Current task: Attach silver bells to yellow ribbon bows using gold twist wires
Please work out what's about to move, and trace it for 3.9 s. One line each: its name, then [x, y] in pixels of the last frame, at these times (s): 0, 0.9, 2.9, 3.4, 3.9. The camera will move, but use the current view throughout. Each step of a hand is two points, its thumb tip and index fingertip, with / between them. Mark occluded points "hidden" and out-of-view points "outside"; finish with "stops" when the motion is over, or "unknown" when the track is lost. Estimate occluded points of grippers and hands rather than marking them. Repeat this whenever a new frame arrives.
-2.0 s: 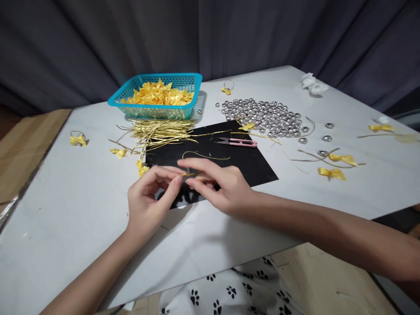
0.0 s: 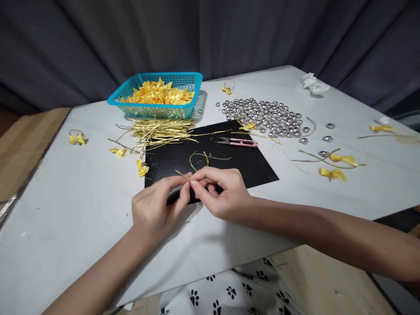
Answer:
gold twist wire: [188, 178] [197, 174] [227, 143] [220, 169] [213, 171]
left hand: [185, 185]/[189, 185] [189, 192]/[193, 197] unknown
right hand: [194, 186]/[192, 190] [200, 149]/[203, 153] [230, 114]/[234, 117] [210, 139]/[213, 146] [213, 134]/[215, 141]

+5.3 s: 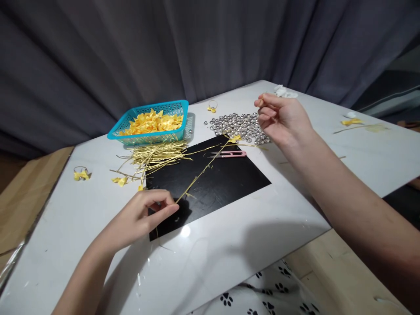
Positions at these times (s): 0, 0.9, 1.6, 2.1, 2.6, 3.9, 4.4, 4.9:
pink thread snips: [230, 154] [230, 154] [230, 154] [230, 154] [230, 154] [212, 141] [211, 183] [210, 182]
gold twist wire: [184, 194] [174, 216] [176, 219] [179, 218] [173, 222] [169, 228] stops
thin gold thread strand: hidden hidden hidden hidden [207, 188] [209, 183] [197, 191] [195, 196]
left hand: [179, 207]/[176, 220] [176, 194]/[166, 209] [188, 195]/[182, 215] [193, 196]/[187, 213] [192, 196]/[191, 212] [183, 196]/[171, 209] [180, 194]/[171, 208] [178, 189]/[170, 203]
right hand: [259, 101]/[262, 100] [195, 183]/[191, 182] [191, 194]/[193, 198] [201, 182]/[196, 184] [205, 165]/[200, 168] [216, 147]/[216, 149] [201, 185]/[221, 190] [200, 190]/[218, 191]

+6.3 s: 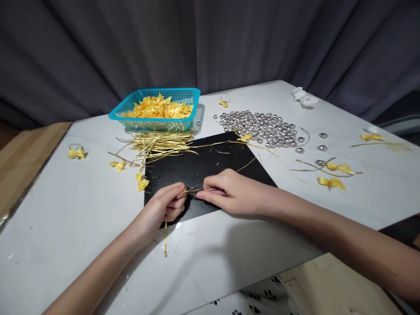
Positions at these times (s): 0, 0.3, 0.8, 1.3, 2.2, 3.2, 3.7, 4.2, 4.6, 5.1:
pink thread snips: [211, 191] [210, 190] [213, 190] [213, 191] [214, 191] [213, 191] [213, 190] [214, 186] [225, 165] [217, 179]
thin gold thread strand: [244, 166] [244, 167] [246, 166] [245, 166] [246, 166] [246, 166] [246, 166] [214, 183] stops
right hand: [197, 195]/[219, 199] [198, 195]/[220, 200] [199, 195]/[220, 198] [198, 197]/[220, 200] [199, 197]/[220, 198] [199, 198]/[220, 199] [199, 197]/[219, 199] [201, 188]/[221, 193] [209, 168]/[230, 175] [197, 197]/[210, 190]

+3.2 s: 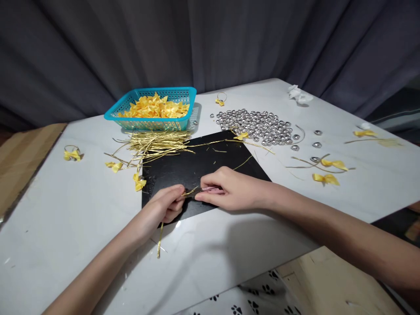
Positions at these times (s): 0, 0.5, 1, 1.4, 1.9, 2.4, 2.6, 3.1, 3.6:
pink thread snips: [210, 190] [210, 188] [210, 184] [221, 164] [214, 178] [214, 162] [224, 145] [215, 156] [214, 156]
gold twist wire: [162, 226] [162, 226] [162, 227] [163, 226] [161, 227] [159, 231] [162, 230] [108, 207] [109, 205]
thin gold thread strand: [242, 164] [242, 164] [211, 182] stops
left hand: [189, 189]/[173, 202] [188, 189]/[173, 202] [186, 187]/[171, 201] [185, 187]/[169, 201] [187, 181]/[177, 198] [195, 183]/[184, 200] [192, 183]/[184, 202] [186, 183]/[190, 176] [197, 180]/[193, 184]
right hand: [196, 197]/[217, 198] [196, 196]/[216, 198] [198, 187]/[218, 192] [206, 167]/[226, 173] [194, 196]/[208, 188] [196, 175]/[204, 174] [211, 153]/[220, 158] [216, 157]/[213, 154] [211, 159]/[213, 154]

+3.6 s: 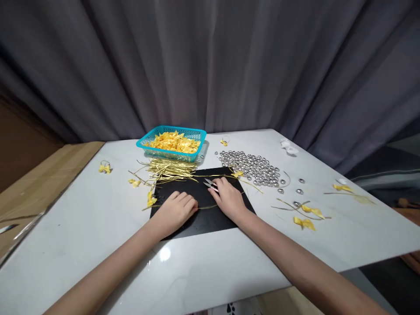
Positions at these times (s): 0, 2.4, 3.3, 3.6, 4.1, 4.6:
thin gold thread strand: [207, 207] [215, 243] [213, 214] [206, 215] stops
yellow ribbon bow with bell: [151, 199] [151, 199] [153, 193] [172, 191] [187, 197] [185, 197]
right hand: [210, 189]/[212, 185] [349, 303]/[309, 258] [197, 184]/[194, 181] [195, 184]/[194, 179] [186, 198]/[187, 197] [191, 198]/[190, 197]

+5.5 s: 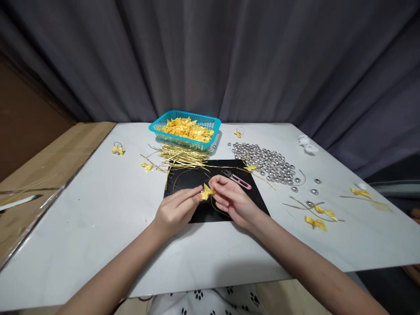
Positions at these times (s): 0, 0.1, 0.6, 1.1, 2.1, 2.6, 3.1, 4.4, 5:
pink thread snips: [238, 180] [238, 180] [238, 180] [238, 180] [238, 180] [231, 175] [233, 172] [226, 198] [225, 203]
thin gold thread strand: [215, 206] [218, 203] [226, 195] [211, 186] [219, 189] [223, 190] stops
yellow ribbon bow with bell: [206, 192] [205, 189] [200, 190] [193, 184] [205, 183] [196, 190] [198, 194] [189, 184] [187, 189]
left hand: [195, 201]/[206, 200] [195, 199]/[203, 201] [191, 199]/[192, 209] [193, 186]/[189, 178] [203, 191]/[197, 187] [198, 186]/[194, 186] [205, 195]/[203, 187] [203, 210]/[205, 190] [197, 205]/[204, 191]
right hand: [212, 185]/[213, 188] [216, 180]/[218, 184] [232, 168]/[232, 172] [212, 193]/[210, 196] [206, 188]/[206, 189] [227, 177]/[228, 169] [235, 173]/[235, 175] [221, 206]/[222, 204] [221, 211]/[222, 208]

